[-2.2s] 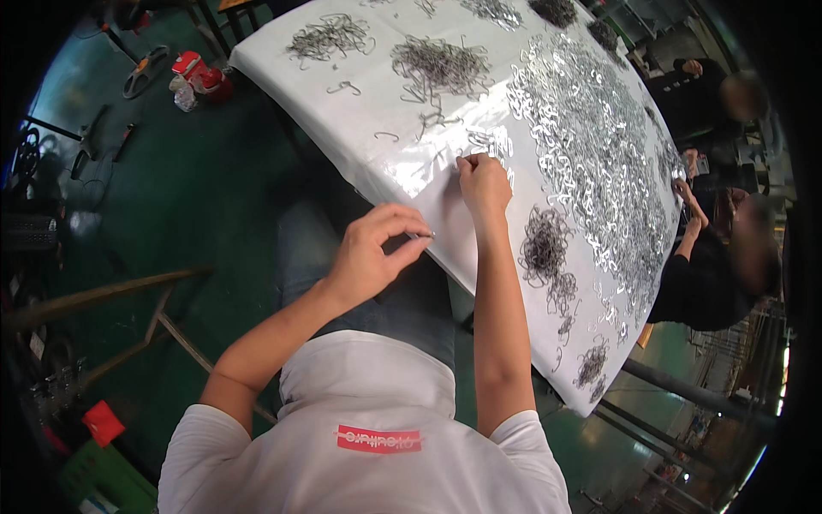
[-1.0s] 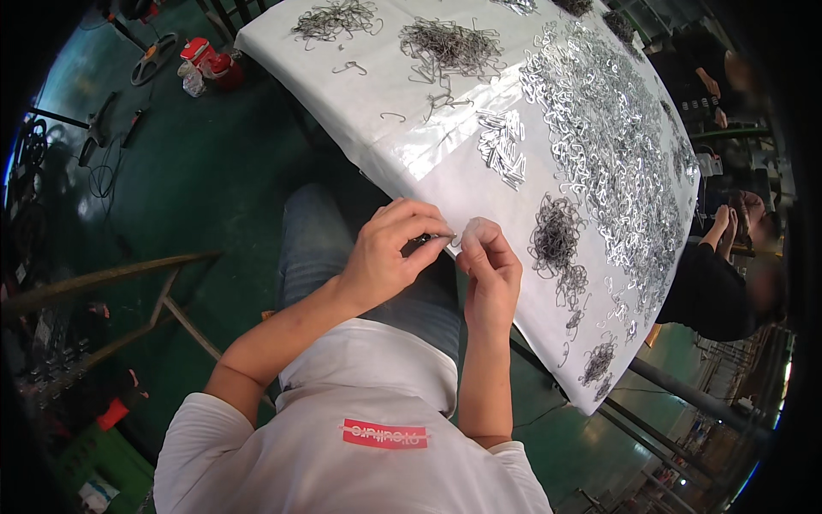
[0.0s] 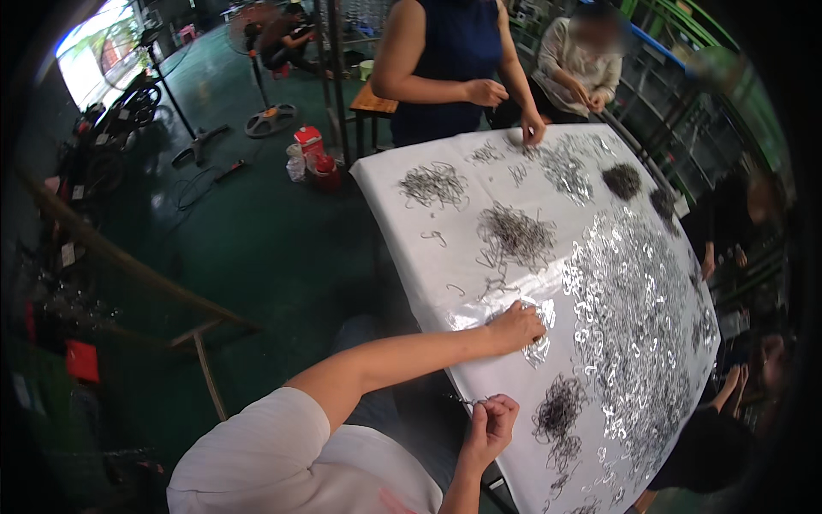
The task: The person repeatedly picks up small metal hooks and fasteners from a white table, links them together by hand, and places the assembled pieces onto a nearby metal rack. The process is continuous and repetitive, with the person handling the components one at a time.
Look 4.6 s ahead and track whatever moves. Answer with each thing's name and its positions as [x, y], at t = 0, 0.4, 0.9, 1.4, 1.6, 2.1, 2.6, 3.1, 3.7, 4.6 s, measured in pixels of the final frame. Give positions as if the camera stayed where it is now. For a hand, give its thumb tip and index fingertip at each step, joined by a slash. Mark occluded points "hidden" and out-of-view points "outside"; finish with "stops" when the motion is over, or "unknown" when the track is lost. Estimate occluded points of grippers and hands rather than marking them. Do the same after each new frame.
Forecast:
long chain of metal hooks and clips: [462, 402] [478, 396] [470, 383] [447, 382] [445, 381] [446, 385] [455, 393] [466, 397] [463, 400] [458, 389]
flat silver clip: [542, 332] [503, 380] [476, 383] hidden hidden hidden hidden hidden hidden hidden
dark wire hook: hidden hidden [491, 286] [503, 286] [496, 283] [491, 354] [469, 390] hidden hidden hidden
flat silver clip: hidden hidden hidden hidden hidden hidden hidden hidden [526, 309] [459, 383]
left hand: [532, 341]/[530, 339] [496, 382]/[500, 373] [466, 384]/[473, 377] [450, 386]/[455, 379] [449, 386]/[454, 380] [451, 390]/[458, 383] [455, 395]/[465, 387] [502, 320]/[508, 314] [518, 315]/[520, 310] [466, 391]/[465, 385]
right hand: [477, 406]/[480, 407] [484, 399]/[487, 401] [463, 394]/[468, 392] [515, 286]/[518, 282] [505, 290]/[509, 286] [498, 363]/[496, 361] [478, 395]/[485, 384] [473, 404]/[480, 406] [468, 404]/[476, 405] [461, 397]/[464, 396]

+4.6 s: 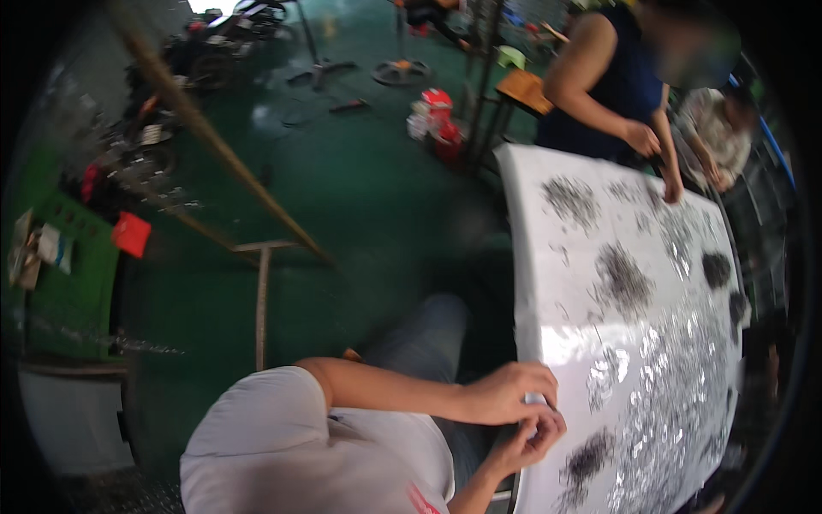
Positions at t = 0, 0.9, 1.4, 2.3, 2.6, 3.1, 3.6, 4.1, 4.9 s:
long chain of metal hooks and clips: [537, 406] [530, 410] [536, 417] [535, 420] [535, 418] [545, 406] [550, 389] [538, 384] [532, 350]
dark wire hook: hidden [582, 349] [547, 426] hidden hidden hidden hidden hidden hidden
flat silver clip: hidden hidden hidden [613, 348] [608, 352] [562, 400] [555, 393] hidden hidden
left hand: [547, 411]/[549, 404] [528, 412]/[537, 409] [533, 418]/[546, 414] [607, 348]/[610, 345] [601, 353]/[605, 350] [555, 398]/[560, 394] [545, 394]/[556, 388] [534, 389]/[546, 383] [520, 357]/[527, 348]
right hand: [534, 414]/[534, 413] [587, 356]/[586, 356] [550, 432]/[552, 431] [535, 432]/[540, 435] [534, 428]/[539, 431] [542, 409]/[548, 410] [554, 401]/[559, 396] [590, 338]/[591, 325] [591, 324]/[596, 322]

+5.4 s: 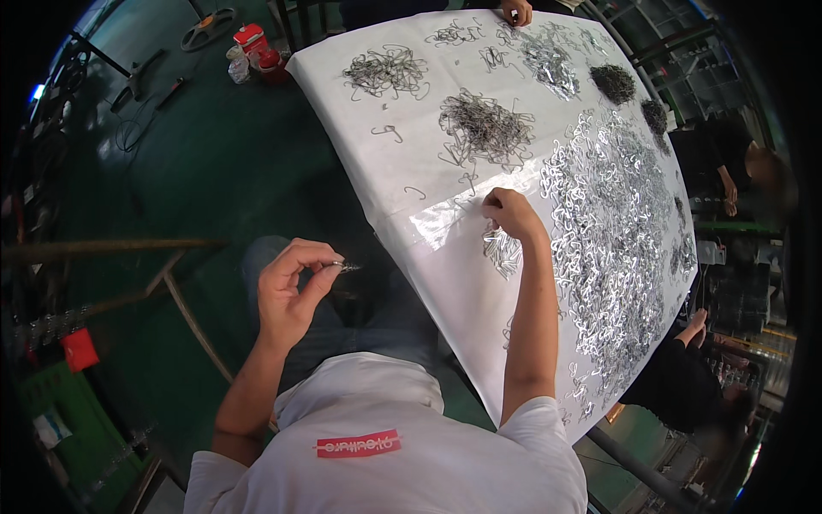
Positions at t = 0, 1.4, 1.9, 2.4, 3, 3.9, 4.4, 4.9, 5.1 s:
long chain of metal hooks and clips: [347, 266] [310, 248] [296, 245] [253, 216] [179, 159] hidden hidden hidden hidden
dark wire hook: hidden [464, 161] [432, 167] [287, 201] [216, 125] hidden hidden hidden hidden
left hand: [333, 270]/[333, 260] [316, 259]/[314, 249] [312, 250]/[310, 240] [285, 215]/[281, 200] [213, 171]/[180, 151] [288, 348]/[275, 346] [286, 344]/[276, 337] [288, 343]/[280, 334] [290, 339]/[282, 330]
right hand: [483, 208]/[485, 208] [466, 163]/[469, 156] [432, 171]/[436, 173] [295, 193]/[296, 192] [218, 136]/[220, 134] unknown

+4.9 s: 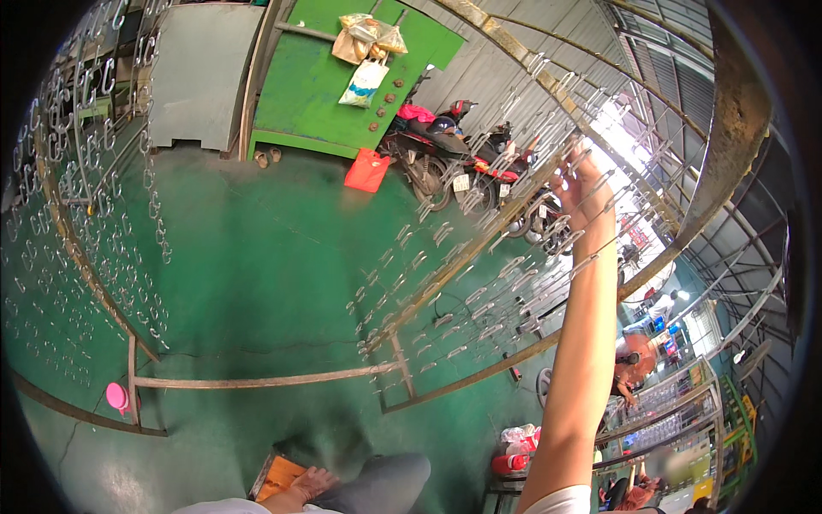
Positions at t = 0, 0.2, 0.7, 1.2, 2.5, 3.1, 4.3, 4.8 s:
long chain of metal hooks and clips: [514, 212] [516, 204] [502, 188] [497, 187] [443, 310] [443, 310] hidden hidden
short chain of metal hooks and clips: hidden hidden hidden hidden hidden [347, 343] [357, 425] [465, 511]
left hand: [327, 484]/[335, 478] [327, 483]/[335, 479] [325, 483]/[335, 478] [327, 485]/[334, 478] [333, 490]/[338, 483] [332, 491]/[339, 484] [336, 492]/[333, 482] [398, 430]/[407, 428]
right hand: [572, 145]/[567, 141] [586, 113]/[581, 113] [590, 71]/[582, 67] [579, 69]/[570, 56] [339, 343]/[342, 332] [343, 344]/[341, 341] [358, 422]/[358, 419] [471, 511]/[468, 509]

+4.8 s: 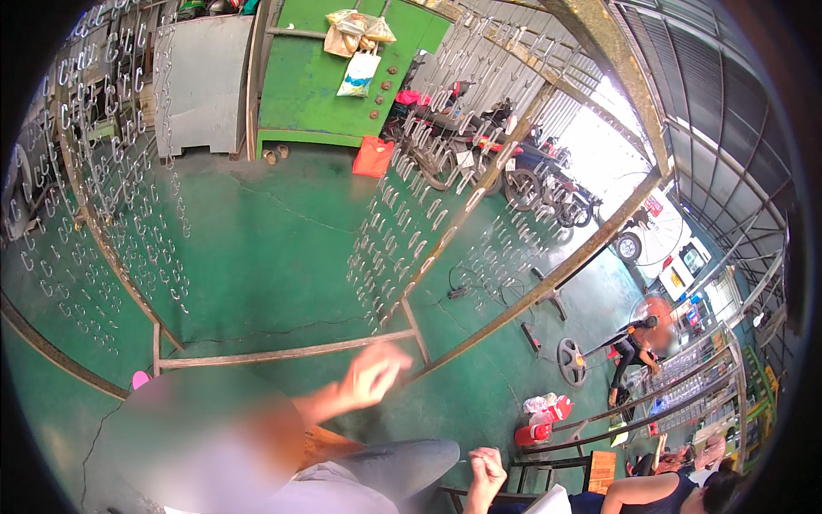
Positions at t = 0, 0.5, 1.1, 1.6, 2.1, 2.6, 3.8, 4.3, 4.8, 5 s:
short chain of metal hooks and clips: [467, 459] [496, 483] [494, 478] [488, 480] outside outside outside outside outside outside
left hand: [393, 364]/[401, 362] [451, 10]/outside [469, 8]/outside [409, 26]/[421, 6] outside outside outside outside outside outside
right hand: [474, 459]/[471, 456] [509, 480]/[504, 476] [508, 476]/[501, 474] [507, 477]/[500, 479] outside outside outside outside outside outside

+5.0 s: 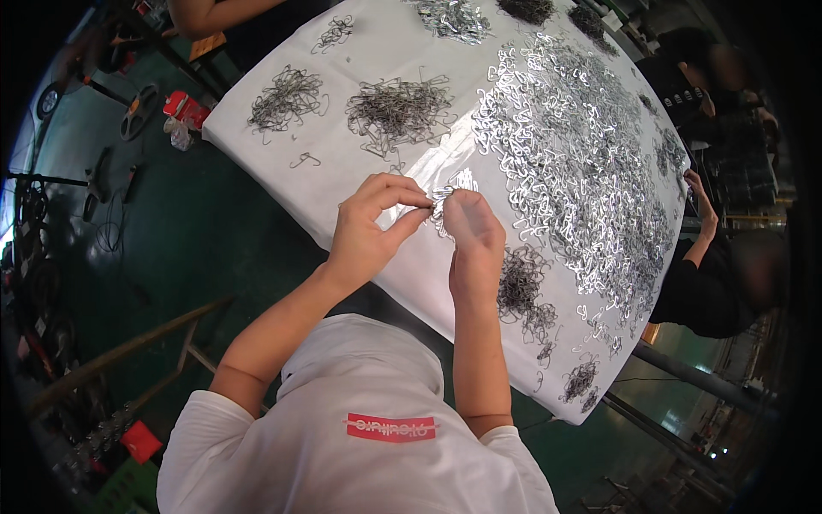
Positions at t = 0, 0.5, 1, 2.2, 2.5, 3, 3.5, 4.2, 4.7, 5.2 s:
short chain of metal hooks and clips: [429, 211] [501, 216] [500, 222] [416, 167] [341, 136] [391, 198] [475, 198] [479, 186] [494, 198] [486, 213]
dark wire hook: [444, 197] [533, 200] hidden hidden hidden hidden hidden hidden hidden hidden
flat silver clip: hidden hidden [448, 171] [408, 129] [342, 123] [400, 168] [476, 192] hidden hidden hidden
dark wire hook: hidden hidden hidden hidden [398, 175] [439, 164] [499, 179] [502, 171] [529, 188] [514, 198]
flat silver clip: hidden hidden hidden hidden hidden hidden hidden hidden [443, 187] [437, 146]
left hand: [422, 215]/[426, 204] [445, 177]/[444, 167] [438, 170]/[440, 165] [401, 137]/[402, 127] [337, 133]/[336, 124] [389, 182]/[392, 164] [461, 203]/[477, 180] [471, 186]/[481, 152] [438, 192]/[439, 184] [432, 149]/[429, 145]
right hand: [448, 199]/[446, 199] [514, 209]/[519, 211] [505, 217]/[509, 221] [434, 168]/[436, 166] [398, 174]/[405, 171] [433, 180]/[454, 164] [494, 193]/[520, 190] [499, 179]/[524, 177] [524, 196]/[552, 196] [503, 207]/[531, 206]

